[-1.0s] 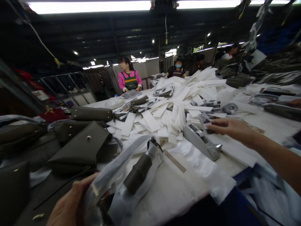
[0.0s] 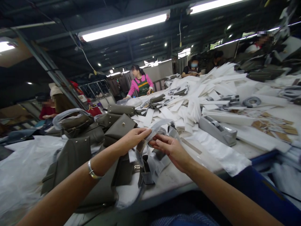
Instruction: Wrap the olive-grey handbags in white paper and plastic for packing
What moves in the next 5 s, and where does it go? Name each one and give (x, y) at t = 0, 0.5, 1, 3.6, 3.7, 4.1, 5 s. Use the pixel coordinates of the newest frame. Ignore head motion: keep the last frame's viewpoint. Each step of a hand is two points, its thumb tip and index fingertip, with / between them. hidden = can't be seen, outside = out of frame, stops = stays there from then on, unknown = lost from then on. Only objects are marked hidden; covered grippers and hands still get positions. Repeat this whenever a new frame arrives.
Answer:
olive-grey handbag with plastic-wrapped strap: (154, 154) (160, 150) (161, 150) (158, 157) (156, 157) (157, 153) (162, 154)
small brown-and-white paper strip: (191, 146) (191, 146) (188, 142) (163, 140) (160, 138) (157, 132) (160, 135)
left hand: (153, 130)/(155, 136) (152, 126)/(152, 131) (154, 128)/(153, 132) (160, 134)/(158, 131) (160, 133)/(158, 132) (159, 133)/(158, 131) (156, 136)/(158, 136)
right hand: (156, 141)/(151, 137) (189, 145)/(190, 144) (193, 145)/(192, 147) unknown

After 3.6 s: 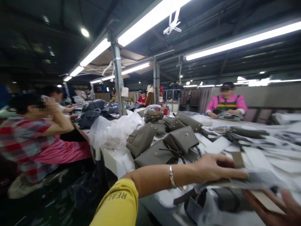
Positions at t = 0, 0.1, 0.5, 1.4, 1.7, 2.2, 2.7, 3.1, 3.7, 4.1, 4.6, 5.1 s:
olive-grey handbag with plastic-wrapped strap: (228, 198) (224, 194) (232, 192) (241, 199) (243, 204) (245, 204) (250, 201) (252, 198) (246, 199) (242, 199) (236, 195) (237, 197)
small brown-and-white paper strip: (254, 187) (268, 178) (300, 171) outside outside outside (269, 177) (268, 176) (268, 174) (295, 178) (294, 170) outside
left hand: (251, 177)/(243, 171) (251, 175)/(242, 172) (247, 175)/(242, 171) (238, 174)/(241, 176) (235, 180)/(243, 172) (241, 183)/(246, 172) (240, 178)/(228, 165) (243, 180)/(230, 166) (239, 176)/(230, 164) (245, 182)/(242, 170) (238, 184)/(239, 173) (238, 186)/(241, 175)

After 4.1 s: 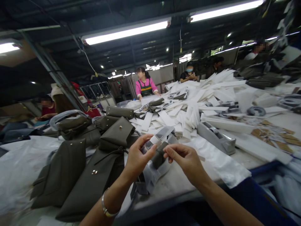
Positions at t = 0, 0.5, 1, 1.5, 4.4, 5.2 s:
olive-grey handbag with plastic-wrapped strap: (157, 159) (157, 160) (157, 161) (154, 163) (154, 102) (154, 102)
left hand: (156, 146)/(153, 137) (153, 150)/(152, 140) (153, 152)/(153, 142) (153, 154)/(153, 144) (150, 114)/(148, 114) (113, 125)/(115, 130)
right hand: (166, 149)/(165, 153) (155, 147)/(156, 154) (159, 150)/(157, 155) (157, 152)/(155, 156) unknown

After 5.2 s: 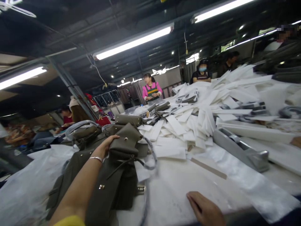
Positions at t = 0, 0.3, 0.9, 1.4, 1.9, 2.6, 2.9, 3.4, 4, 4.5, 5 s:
olive-grey handbag with gold clasp: (125, 142) (128, 140) (172, 186) (180, 194) (183, 201) (176, 193) (172, 201) (174, 186) (176, 182) (180, 180) (182, 179)
left hand: (120, 135)/(121, 139) (114, 144)/(116, 143) (145, 203)/(137, 185) (166, 220)/(161, 192) (179, 188)/(179, 193) (171, 177)/(170, 176) (172, 184)/(173, 181) (178, 186)/(174, 183) (178, 192)/(174, 185) (179, 189)/(174, 184) (181, 194)/(174, 187)

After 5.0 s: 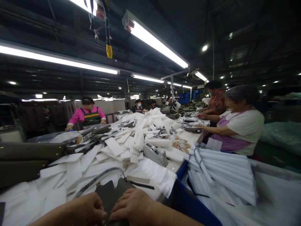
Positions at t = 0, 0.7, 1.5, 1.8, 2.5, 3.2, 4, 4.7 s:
olive-grey handbag with gold clasp: (113, 202) (111, 206) outside outside outside outside outside outside
left hand: (109, 219)/(101, 219) (109, 214)/(102, 219) (103, 215)/(100, 218) (98, 219)/(99, 225) (102, 217)/(102, 221) (104, 210)/(105, 213) (98, 217)/(103, 216) (107, 203)/(107, 203)
right hand: outside/(110, 221) outside/(110, 219) (110, 212)/(109, 209) (110, 214)/(109, 213) (112, 214)/(111, 214) outside/(110, 217) (112, 221)/(109, 216) (114, 220)/(112, 216)

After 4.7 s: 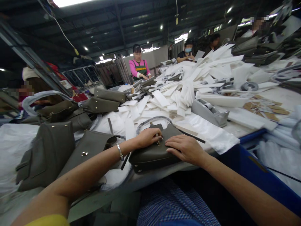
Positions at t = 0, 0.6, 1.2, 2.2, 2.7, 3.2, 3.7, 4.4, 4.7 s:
olive-grey handbag with gold clasp: (158, 149) (160, 143) (158, 144) (159, 144) (160, 144) (160, 142) (158, 142) stops
left hand: (160, 137)/(160, 136) (124, 167)/(127, 170) (129, 150)/(128, 150) (128, 151)/(126, 145) (132, 151)/(131, 139) (130, 145)/(125, 136) (129, 147)/(130, 135) (131, 140)/(131, 137) (130, 137)/(133, 133)
right hand: (168, 149)/(165, 145) (151, 158)/(150, 149) (149, 148)/(154, 143) (148, 147)/(154, 142) (148, 147)/(153, 143) (148, 145)/(154, 141) (148, 147)/(151, 142) (146, 139)/(154, 137) (145, 137)/(151, 135)

